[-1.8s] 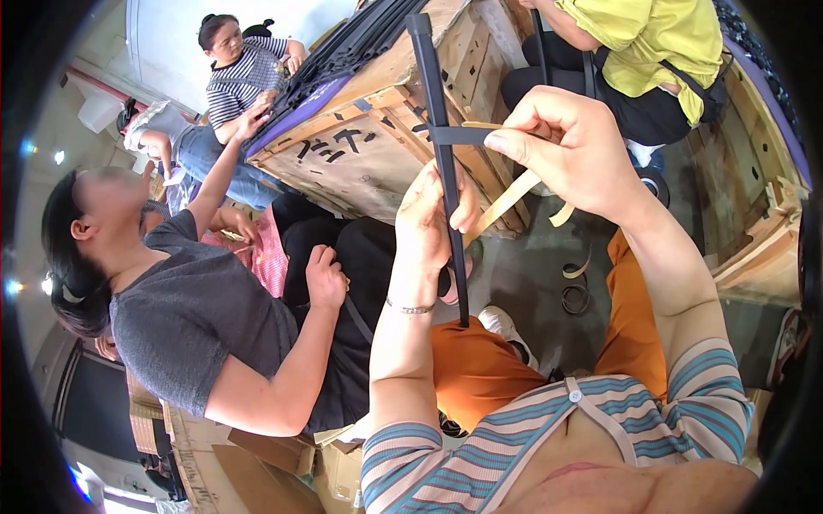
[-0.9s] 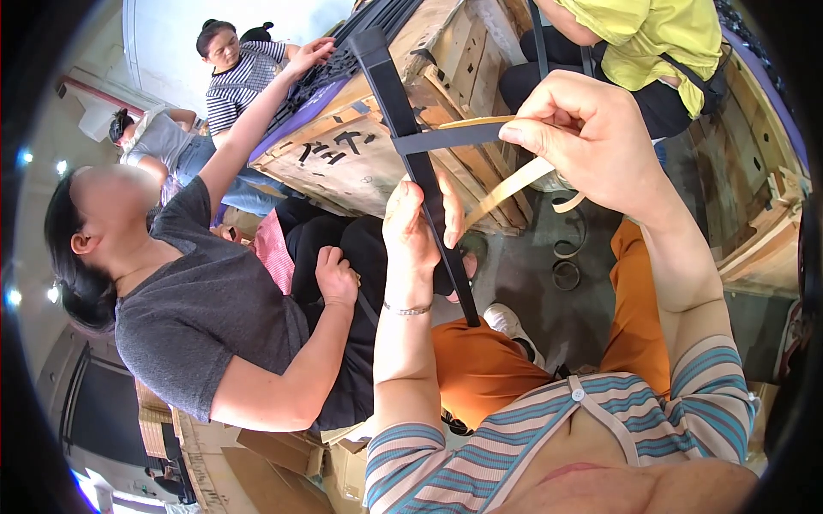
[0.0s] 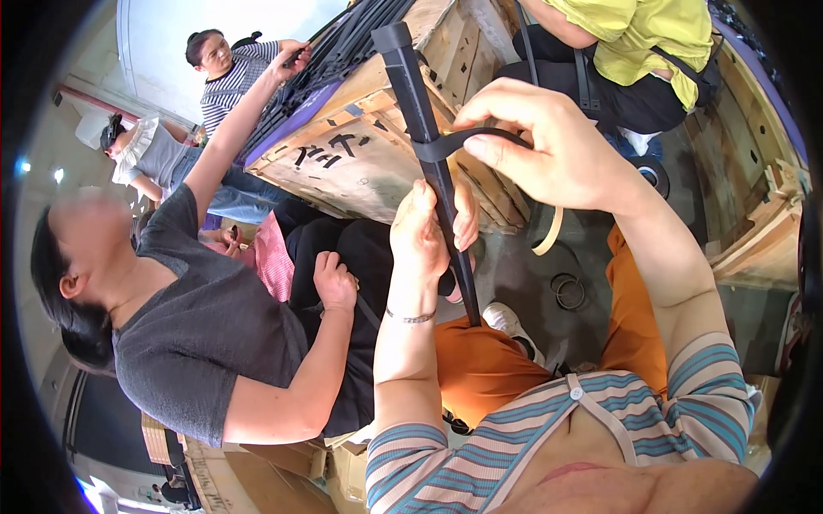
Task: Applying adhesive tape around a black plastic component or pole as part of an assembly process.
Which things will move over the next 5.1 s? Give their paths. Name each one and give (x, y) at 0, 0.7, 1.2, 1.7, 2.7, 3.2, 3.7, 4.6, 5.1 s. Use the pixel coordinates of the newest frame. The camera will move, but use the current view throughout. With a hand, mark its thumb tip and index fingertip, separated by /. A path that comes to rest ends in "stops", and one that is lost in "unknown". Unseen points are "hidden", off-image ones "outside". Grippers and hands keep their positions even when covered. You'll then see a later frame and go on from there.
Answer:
long black plastic bar: (437, 170) (486, 185) (451, 175) (451, 164) (428, 148) (450, 130) (472, 121) (474, 113) (479, 113)
black adhesive tape strip with yellow backing: (489, 132) (459, 149) (477, 139) (469, 117) (489, 168) (494, 137) (503, 117) stops
left hand: (416, 179)/(460, 213) (441, 205)/(482, 248) (427, 174)/(459, 227) (443, 183)/(459, 215) (455, 155)/(461, 174) (481, 155)/(490, 167) (484, 160)/(501, 178) (486, 160)/(504, 182) (490, 163)/(507, 189)
right hand: (475, 141)/(477, 130) (455, 150)/(452, 156) (438, 159)/(422, 142) (458, 137)/(433, 136) (495, 164)/(503, 183) (505, 134)/(509, 156) (498, 117)/(506, 128) (497, 118)/(502, 121) (495, 122)/(497, 125)

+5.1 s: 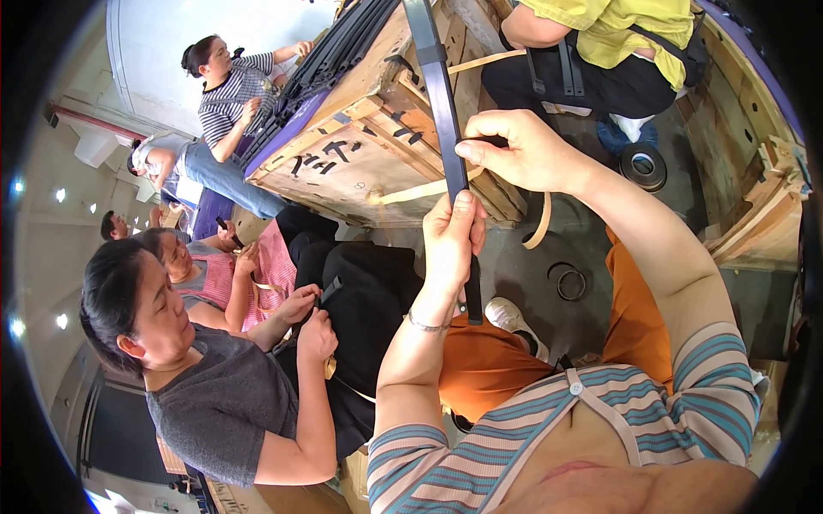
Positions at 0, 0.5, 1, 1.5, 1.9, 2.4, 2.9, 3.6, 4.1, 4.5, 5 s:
long black plastic bar: (450, 139) (455, 135) (441, 143) (432, 144) (407, 145) (399, 160) (378, 164) (424, 168) (440, 179) (465, 182) (438, 169)
black adhesive tape strip with yellow backing: (478, 141) (480, 135) (467, 139) (467, 136) (467, 133) (463, 139) (469, 134) (460, 158) (466, 168) (430, 153) (452, 147)
left hand: (462, 190)/(481, 213) (485, 190)/(490, 204) (447, 195)/(458, 196) (427, 192)/(462, 199) (406, 191)/(434, 192) (403, 205)/(428, 192) (372, 206)/(422, 198) (407, 204)/(456, 217) (420, 213)/(474, 229) (448, 210)/(485, 254) (444, 213)/(453, 243)
right hand: (463, 151)/(468, 150) (464, 144)/(467, 139) (464, 143)/(472, 146) (471, 139)/(481, 145) (472, 134)/(490, 139) (468, 137)/(490, 145) (474, 135)/(498, 141) (468, 157)/(459, 142) (465, 176)/(462, 180) (436, 150)/(423, 172) (444, 164)/(426, 158)

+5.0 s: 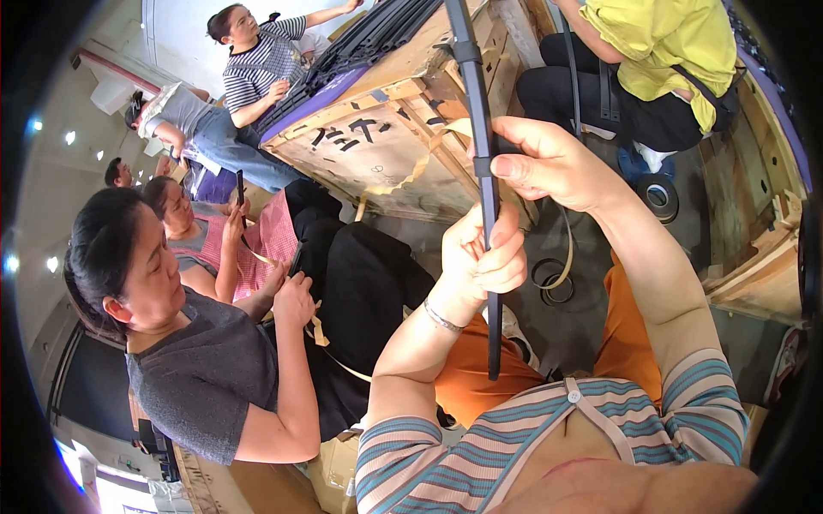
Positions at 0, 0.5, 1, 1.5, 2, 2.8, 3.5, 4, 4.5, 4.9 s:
long black plastic bar: (485, 167) (510, 189) (452, 165) (432, 158) (450, 132) (485, 118) (484, 122) (481, 116) (479, 122) (488, 129)
black adhesive tape strip with yellow backing: (504, 148) (561, 206) (503, 185) (501, 199) (490, 183) (506, 165) (503, 167) (508, 170) (501, 167) (505, 173)
left hand: (483, 212)/(487, 243) (474, 208)/(527, 251) (472, 189)/(490, 201) (474, 187)/(470, 196) (485, 194)/(485, 197) (488, 202)/(492, 217) (487, 205)/(490, 223) stops
right hand: (496, 163)/(474, 153) (518, 124)/(502, 120) (510, 188)/(496, 197) (510, 199)/(509, 212) (502, 186)/(505, 198) (502, 169)/(516, 175) (494, 171)/(509, 176) (492, 176)/(502, 175) (500, 177)/(509, 183) (498, 180)/(508, 186)

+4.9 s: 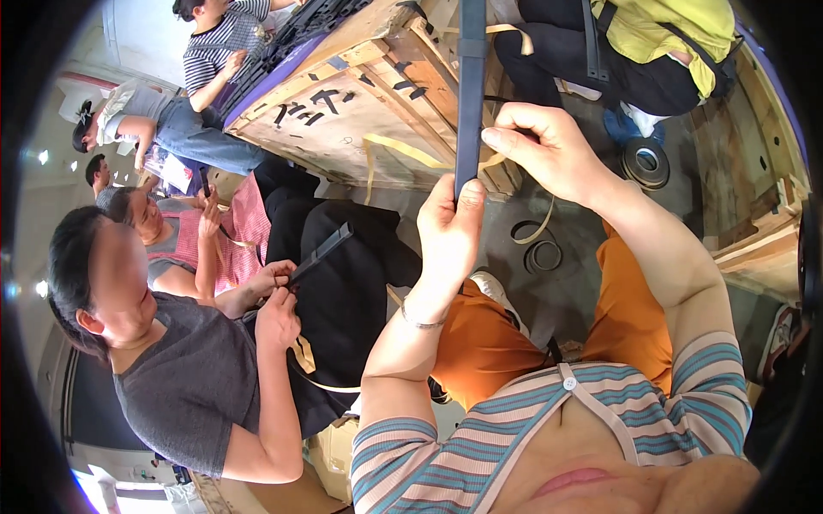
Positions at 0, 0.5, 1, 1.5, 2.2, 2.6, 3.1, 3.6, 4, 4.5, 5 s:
long black plastic bar: (471, 84) (472, 86) (464, 88) (487, 64) (528, 45) (554, 66) (450, 91) (440, 88) (431, 82) (445, 90) (434, 97)
black adhesive tape strip with yellow backing: (494, 134) (491, 146) (497, 143) (492, 150) (523, 127) (533, 134) (511, 146) (511, 154) (514, 150) (518, 151) (522, 160)
left hand: (473, 179)/(481, 196) (477, 182)/(484, 197) (470, 183)/(481, 204) (486, 186)/(486, 190) (521, 193)/(503, 202) (513, 187)/(492, 169) (463, 189)/(463, 189) (443, 187)/(461, 194) (438, 190)/(469, 195) (446, 187)/(469, 196) (439, 202)/(470, 198)
right hand: (485, 142)/(498, 149) (501, 150)/(517, 158) (486, 150)/(502, 156) (491, 136)/(510, 145) (522, 132)/(520, 136) (526, 131)/(527, 133) (520, 148)/(534, 156) (521, 157)/(537, 164) (522, 154)/(540, 164) (527, 153)/(540, 163) (532, 164)/(547, 176)

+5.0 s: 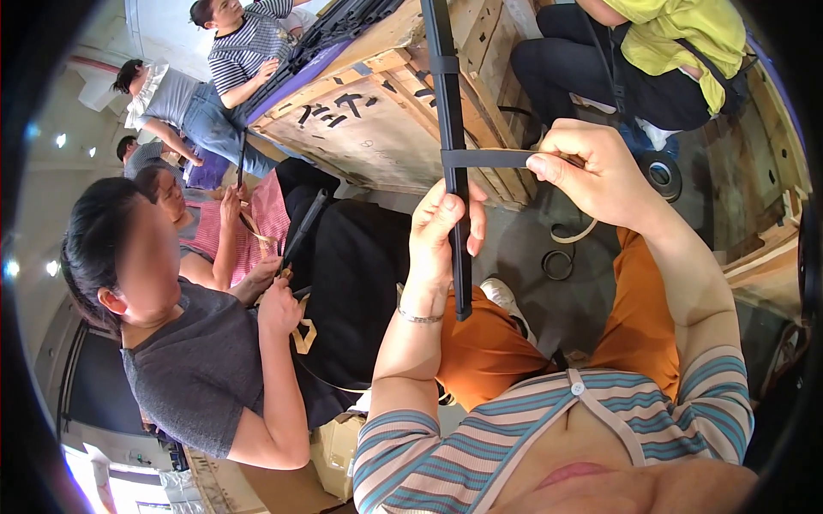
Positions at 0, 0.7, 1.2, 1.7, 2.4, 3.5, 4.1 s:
long black plastic bar: (449, 100) (477, 101) (477, 107) (487, 116) (474, 105) (454, 106) (470, 107)
black adhesive tape strip with yellow backing: (527, 159) (519, 158) (510, 160) (459, 159) (501, 152) (515, 163) (494, 170)
left hand: (450, 195)/(479, 194) (454, 201)/(508, 212) (470, 199)/(506, 210) (463, 231)/(511, 267) (453, 200)/(488, 238) (466, 183)/(489, 183) (476, 196)/(497, 195)
right hand: (536, 162)/(550, 175) (528, 162)/(527, 159) (507, 167)/(504, 175) (466, 162)/(456, 176) (485, 173)/(461, 164) (525, 163)/(539, 177) (495, 173)/(496, 183)

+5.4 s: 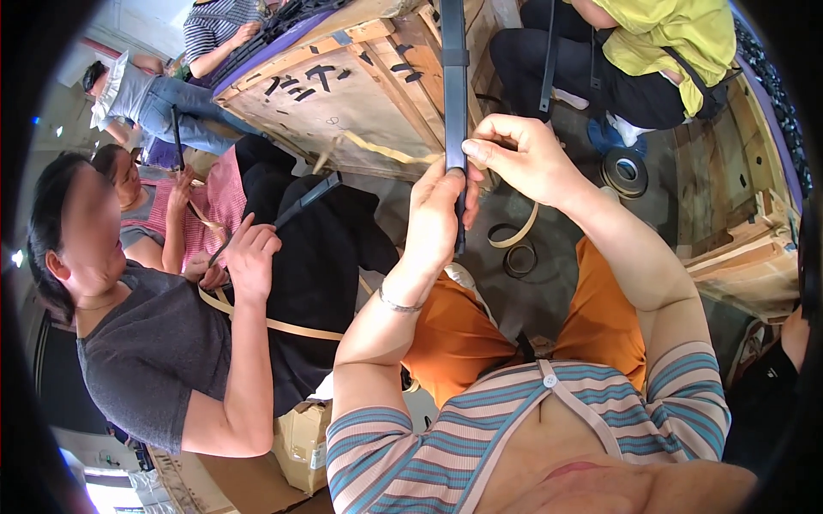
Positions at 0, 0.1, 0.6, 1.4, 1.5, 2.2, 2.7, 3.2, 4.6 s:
long black plastic bar: (455, 75) (454, 69) (501, 42) (505, 45) (472, 56) (416, 40) (405, 40) (422, 42) (392, 60)
black adhesive tape strip with yellow backing: (473, 146) (473, 140) (504, 159) (486, 127) (456, 124) (473, 119) (525, 117) (506, 136) (495, 154)
left hand: (456, 172)/(477, 173) (457, 168)/(476, 173) (483, 167)/(497, 173) (484, 169)/(466, 164) (468, 167)/(455, 166) (428, 158)/(457, 149) (409, 155)/(444, 148) (384, 177)/(416, 190) (373, 221)/(395, 224)
right hand: (468, 148)/(474, 159) (466, 144)/(470, 155) (485, 137)/(488, 147) (483, 121)/(486, 126) (459, 128)/(470, 134) (488, 118)/(498, 126) (534, 115)/(548, 130) (516, 136)/(530, 151) (504, 156)/(521, 175)

